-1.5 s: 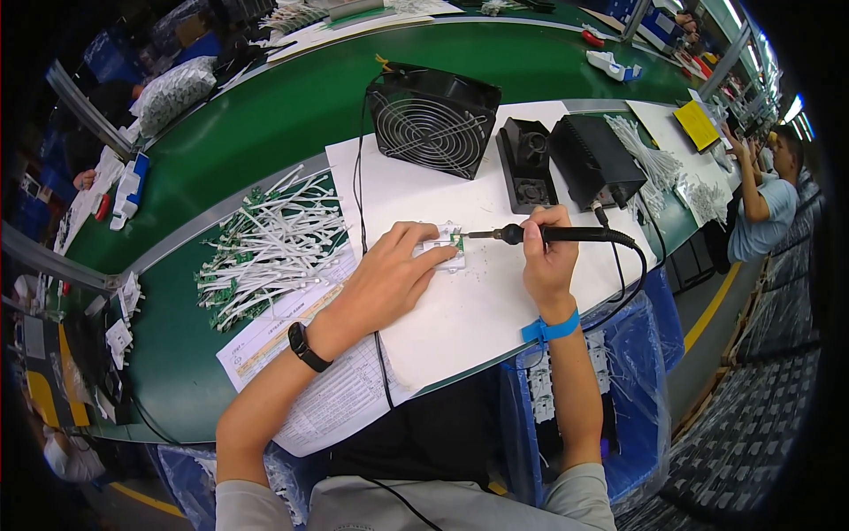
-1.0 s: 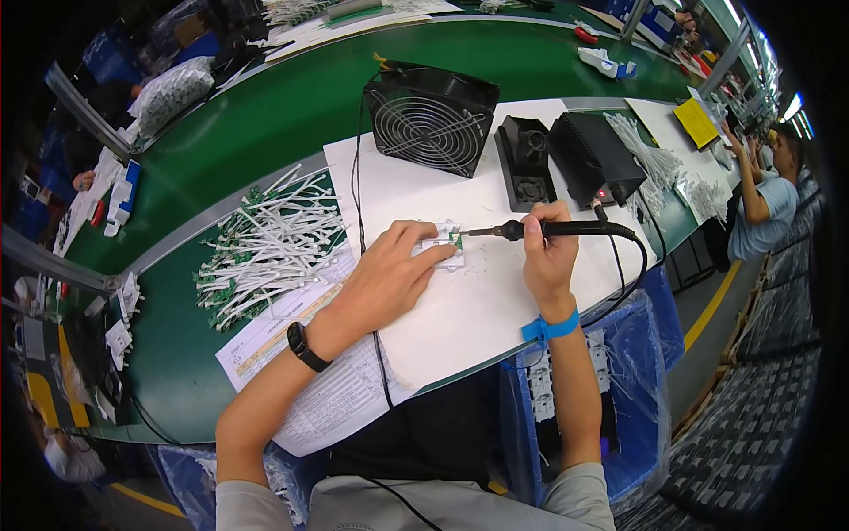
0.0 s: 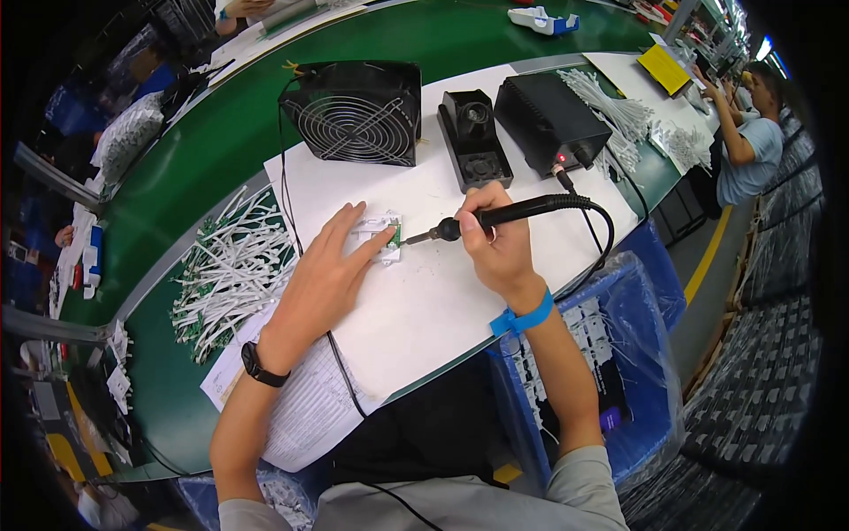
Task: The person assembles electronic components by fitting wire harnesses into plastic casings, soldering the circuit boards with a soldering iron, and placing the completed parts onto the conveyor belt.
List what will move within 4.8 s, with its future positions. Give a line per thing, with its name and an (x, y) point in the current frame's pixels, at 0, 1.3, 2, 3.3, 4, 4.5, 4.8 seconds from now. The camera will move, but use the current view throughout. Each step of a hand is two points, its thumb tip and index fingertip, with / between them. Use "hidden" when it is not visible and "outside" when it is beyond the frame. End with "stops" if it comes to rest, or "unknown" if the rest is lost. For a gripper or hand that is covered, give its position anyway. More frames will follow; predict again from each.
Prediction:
black soldering iron: (478, 220) (477, 221) (501, 193) (466, 223) (464, 224) (467, 220) (469, 218)
white plastic casing with circuit board and wire: (379, 239) (381, 237) (386, 231) (397, 243) stops
left hand: (365, 263)/(389, 230) (366, 263)/(391, 229) (387, 258)/(386, 216) (412, 282)/(392, 248) stops
right hand: (455, 217)/(461, 216) (459, 215)/(468, 214) (492, 182)/(496, 183) (447, 219)/(457, 217) (447, 221)/(454, 220) (452, 216)/(461, 217) (454, 212)/(465, 214)

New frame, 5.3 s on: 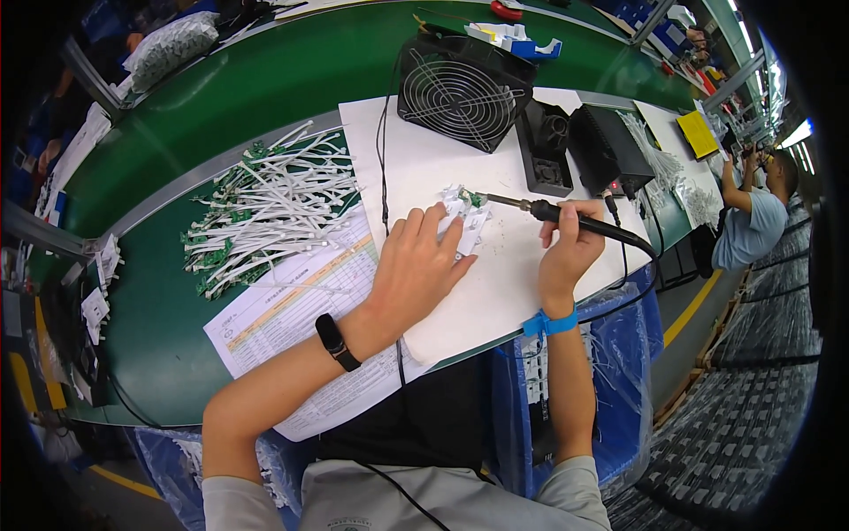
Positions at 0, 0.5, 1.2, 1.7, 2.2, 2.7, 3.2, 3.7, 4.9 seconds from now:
black soldering iron: (564, 215) (555, 224) (553, 226) (556, 222) (561, 222) (607, 209) (577, 131) (568, 131) (568, 131)
white plastic casing with circuit board and wire: (463, 219) (462, 213) (459, 210) (454, 211) (451, 213) (448, 211) (436, 209) (412, 240) (24, 256)
left hand: (465, 257)/(457, 220) (464, 257)/(458, 219) (465, 257)/(459, 219) (465, 258)/(457, 220) (467, 259)/(459, 220) (468, 260)/(460, 220) (472, 259)/(462, 220) (486, 259)/(476, 217) (139, 262)/(119, 236)
right hand: (563, 201)/(562, 208) (549, 210)/(553, 217) (545, 212)/(553, 219) (551, 209)/(557, 217) (556, 209)/(559, 217) (612, 197)/(607, 205) (569, 122)/(571, 128) (561, 160)/(581, 162) (219, 203)/(218, 187)

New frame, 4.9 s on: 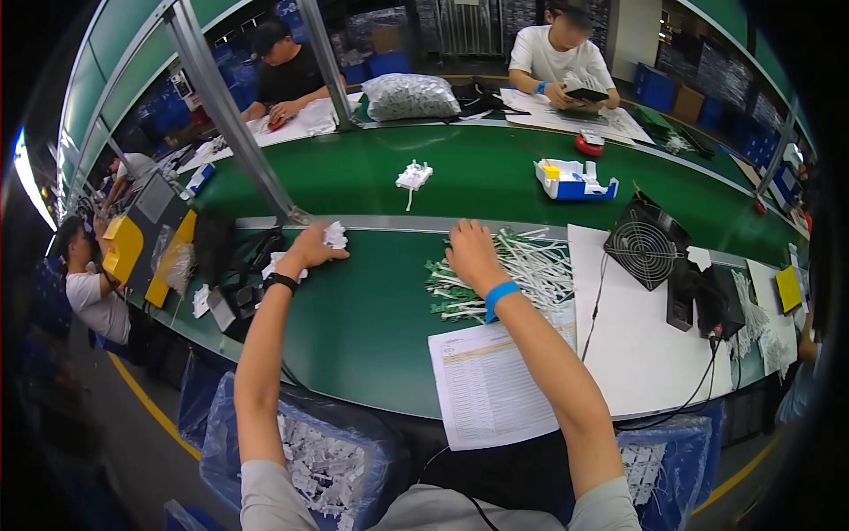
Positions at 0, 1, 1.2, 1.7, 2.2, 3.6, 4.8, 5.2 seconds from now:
black soldering iron: (698, 283) (698, 283) (698, 283) (698, 283) (698, 283) (698, 283) (708, 284) (698, 343)
white plastic casing: (334, 236) (354, 207) (354, 193) (456, 224) (509, 241) (583, 301) (630, 340) (638, 342)
white wire harness with green circuit board: hidden (512, 180) (504, 188) (503, 206) (514, 264) (568, 307) (626, 336) (629, 340)
white plastic casing: hidden (356, 260) (368, 243) stops
left hand: (345, 256)/(327, 224) (366, 211)/(346, 184) (364, 188)/(350, 172) (433, 216)/(447, 183) (500, 242)/(475, 194) (563, 283)/(559, 270) (619, 335)/(613, 323) (617, 346)/(630, 325)
right hand: (450, 252)/(454, 240) (511, 183)/(507, 181) (507, 186)/(503, 181) (506, 190)/(498, 186) (533, 236)/(526, 249) (586, 312)/(579, 308) (709, 281)/(708, 284) (701, 340)/(701, 336)

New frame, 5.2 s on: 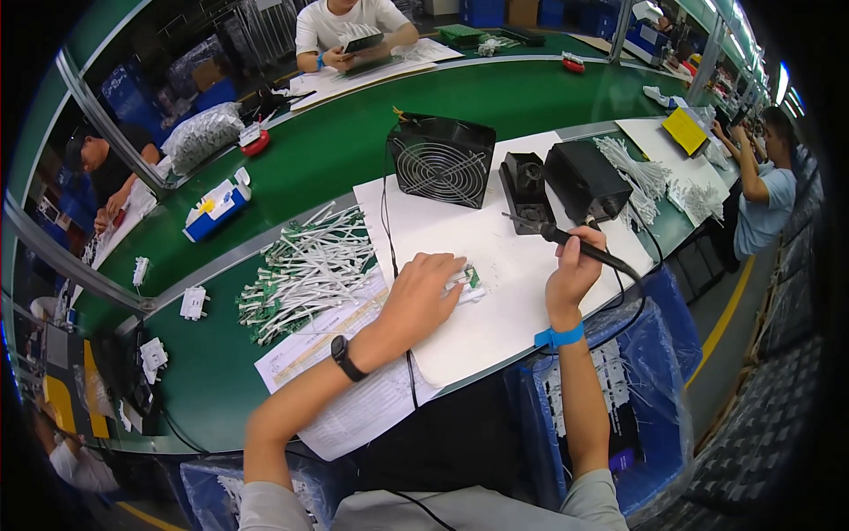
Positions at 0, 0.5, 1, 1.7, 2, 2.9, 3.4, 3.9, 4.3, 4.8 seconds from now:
black soldering iron: (570, 240) (554, 259) (544, 263) (542, 262) (544, 261) (531, 259) (525, 260) stops
white plastic casing: (463, 283) (464, 287) (464, 287) (464, 287) (464, 286) (442, 267) stops
white wire harness with green circuit board: (472, 276) (474, 281) (474, 280) (476, 282) (475, 281) (454, 266) stops
left hand: (459, 290)/(465, 259) (457, 312)/(472, 289) (456, 312)/(472, 289) (455, 313)/(472, 289) (455, 313)/(472, 290) (432, 289)/(452, 261) stops
right hand: (570, 236)/(569, 232) (554, 250)/(556, 252) (539, 259)/(545, 258) (542, 256)/(546, 255) (542, 255)/(547, 254) (520, 253)/(531, 252) (515, 256)/(525, 253) (516, 254)/(526, 251) (517, 251)/(525, 251) (510, 255)/(518, 254)

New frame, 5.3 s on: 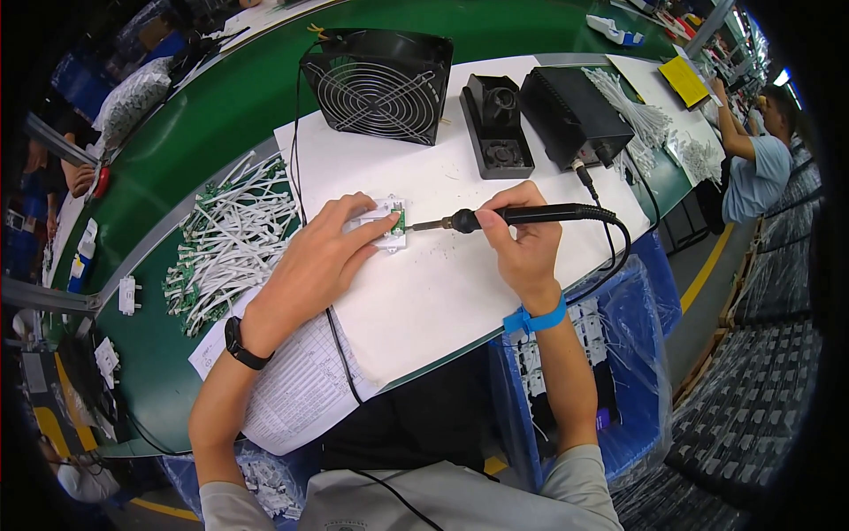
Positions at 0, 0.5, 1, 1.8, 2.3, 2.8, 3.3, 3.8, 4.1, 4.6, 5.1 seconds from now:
black soldering iron: (490, 218) (491, 218) (531, 192) (480, 214) (475, 216) (473, 220) (476, 220) (476, 215) (497, 216) (495, 221) (491, 221)
white plastic casing: (383, 224) (382, 224) (400, 220) stops
white wire harness with green circuit board: (398, 222) (399, 222) (414, 199) stops
left hand: (373, 246)/(390, 219) (366, 247)/(391, 216) (402, 252)/(408, 201) (423, 262)/(412, 230) stops
right hand: (471, 212)/(485, 208) (474, 211)/(486, 208) (515, 191)/(531, 175) (475, 195)/(489, 197) (471, 198)/(487, 201) (467, 206)/(483, 208) (472, 205)/(487, 208) (478, 198)/(491, 208) (502, 196)/(511, 203) (503, 198)/(516, 210) (500, 202)/(514, 212)

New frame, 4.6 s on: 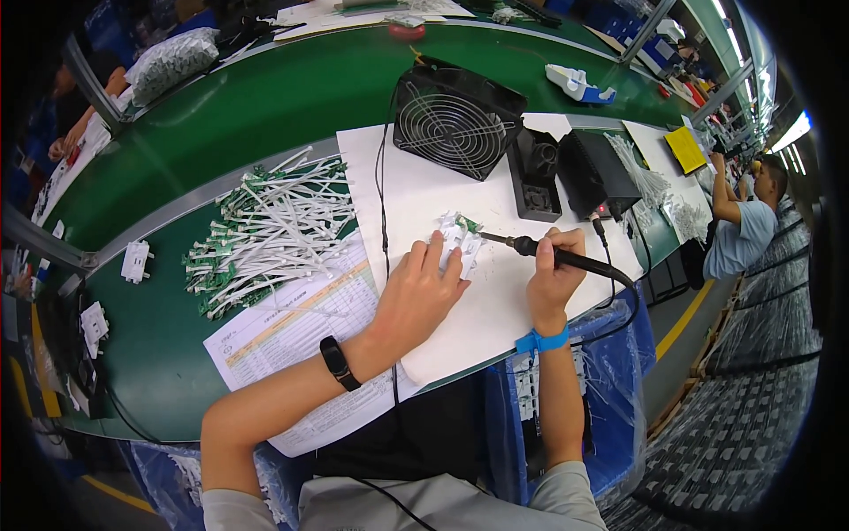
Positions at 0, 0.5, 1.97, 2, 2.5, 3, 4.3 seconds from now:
black soldering iron: (547, 251) (545, 250) (561, 157) (559, 156) (560, 152) (558, 159) (558, 159)
white plastic casing: (459, 243) (457, 242) (450, 242) (450, 241) (448, 249) (239, 188) (59, 249)
white wire harness with green circuit board: (468, 224) (466, 224) (457, 224) (456, 224) (453, 234) hidden (49, 293)
white plastic casing: (135, 260) (135, 260) (135, 260) (135, 260) (135, 260) (135, 260) (149, 280)
left hand: (461, 283)/(453, 251) (461, 283)/(453, 250) (467, 283)/(451, 247) (467, 283)/(451, 247) (464, 279)/(452, 252) (325, 178)/(298, 148) (153, 274)/(158, 253)
right hand: (541, 235)/(549, 246) (538, 238)/(547, 248) (560, 148)/(566, 158) (553, 148)/(559, 157) (545, 150)/(557, 149) (548, 230)/(553, 245) (265, 194)/(265, 189)

